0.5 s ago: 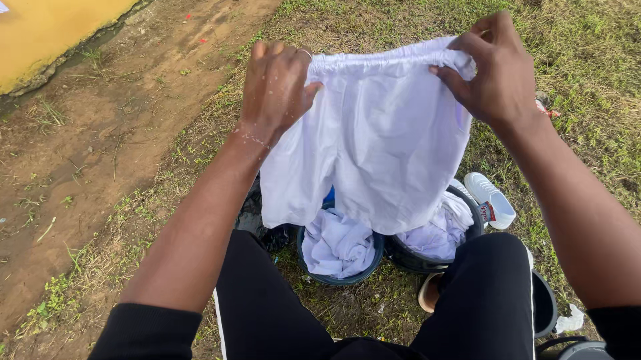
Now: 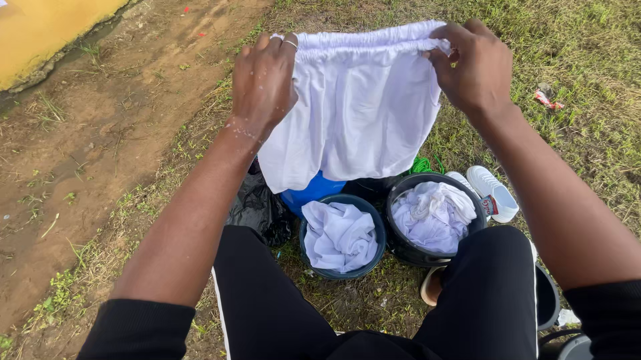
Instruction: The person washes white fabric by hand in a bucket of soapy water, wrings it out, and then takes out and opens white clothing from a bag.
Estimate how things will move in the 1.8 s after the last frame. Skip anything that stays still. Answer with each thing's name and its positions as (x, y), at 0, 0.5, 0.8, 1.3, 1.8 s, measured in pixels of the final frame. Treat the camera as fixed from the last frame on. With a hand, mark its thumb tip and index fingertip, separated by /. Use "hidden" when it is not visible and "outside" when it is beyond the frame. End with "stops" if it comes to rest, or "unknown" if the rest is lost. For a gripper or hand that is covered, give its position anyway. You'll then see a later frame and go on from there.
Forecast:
white shorts: (351, 105) (354, 163) (349, 162) (342, 185) (343, 237)
left hand: (283, 80)/(289, 43) (292, 116)/(294, 103) (332, 98)/(318, 107) (335, 131)/(329, 143) (319, 259)/(308, 249)
right hand: (423, 68)/(429, 52) (419, 100)/(423, 81) (372, 116)/(377, 92) (371, 154)/(373, 137) (383, 219)/(390, 195)

